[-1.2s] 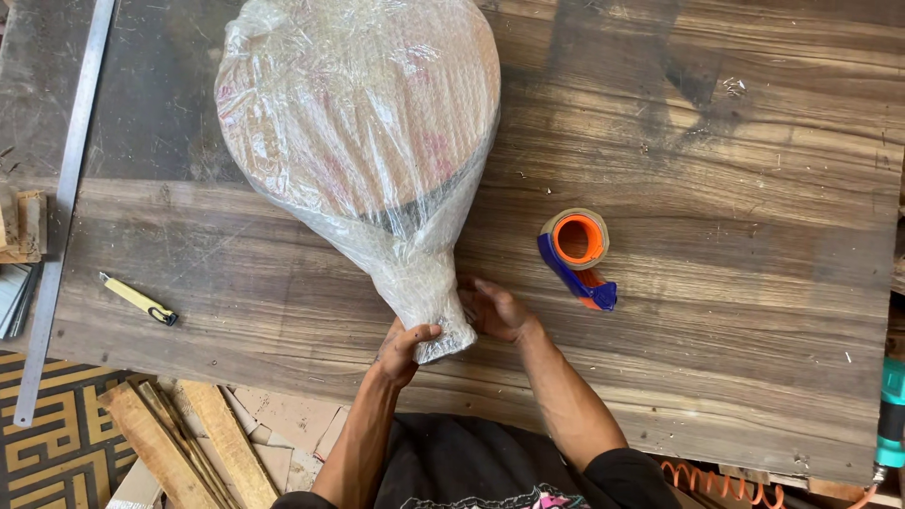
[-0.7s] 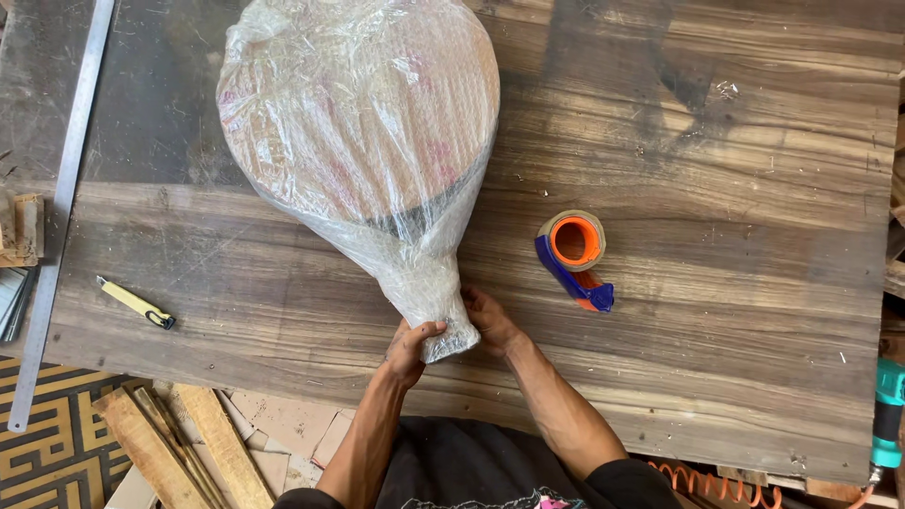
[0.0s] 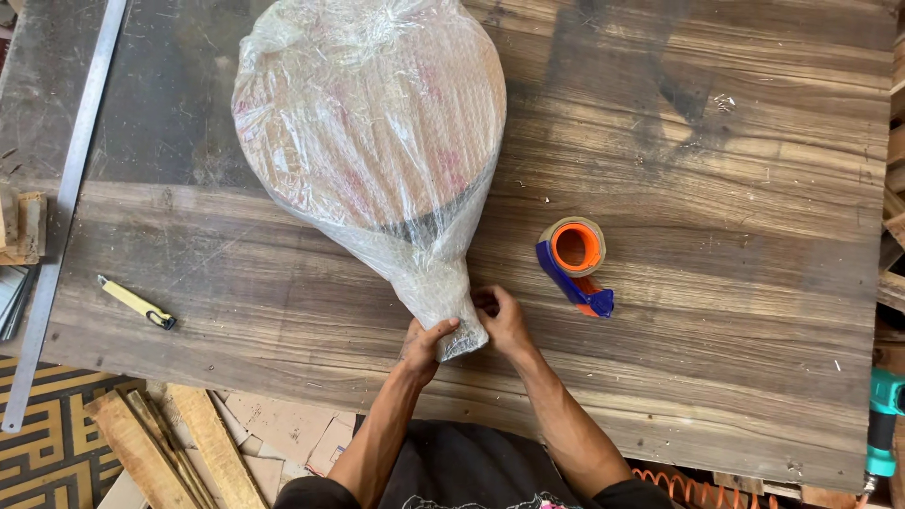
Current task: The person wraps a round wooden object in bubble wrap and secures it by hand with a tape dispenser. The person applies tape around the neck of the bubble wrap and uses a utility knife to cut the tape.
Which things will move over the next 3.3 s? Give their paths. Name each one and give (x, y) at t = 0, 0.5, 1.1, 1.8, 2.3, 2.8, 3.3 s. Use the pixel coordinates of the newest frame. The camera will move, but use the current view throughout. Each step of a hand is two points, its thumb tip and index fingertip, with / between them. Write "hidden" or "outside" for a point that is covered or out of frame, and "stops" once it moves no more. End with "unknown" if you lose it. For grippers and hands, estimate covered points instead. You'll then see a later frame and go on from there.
bubble-wrapped round wooden board: (378, 147) (379, 147) (374, 147) (378, 142) (342, 148) (251, 81) (131, 32)
left hand: (461, 316)/(451, 306) (391, 253)/(355, 273) (366, 234)/(343, 240) (371, 231)/(334, 230) (311, 210)/(287, 216) (296, 275)/(227, 249) (215, 231)/(142, 198)
right hand: (472, 310)/(474, 291) (444, 288)/(475, 253) (423, 270)/(465, 234) (427, 231)/(473, 214) (364, 233)/(409, 222) (292, 182)/(324, 175) (190, 197)/(222, 138)

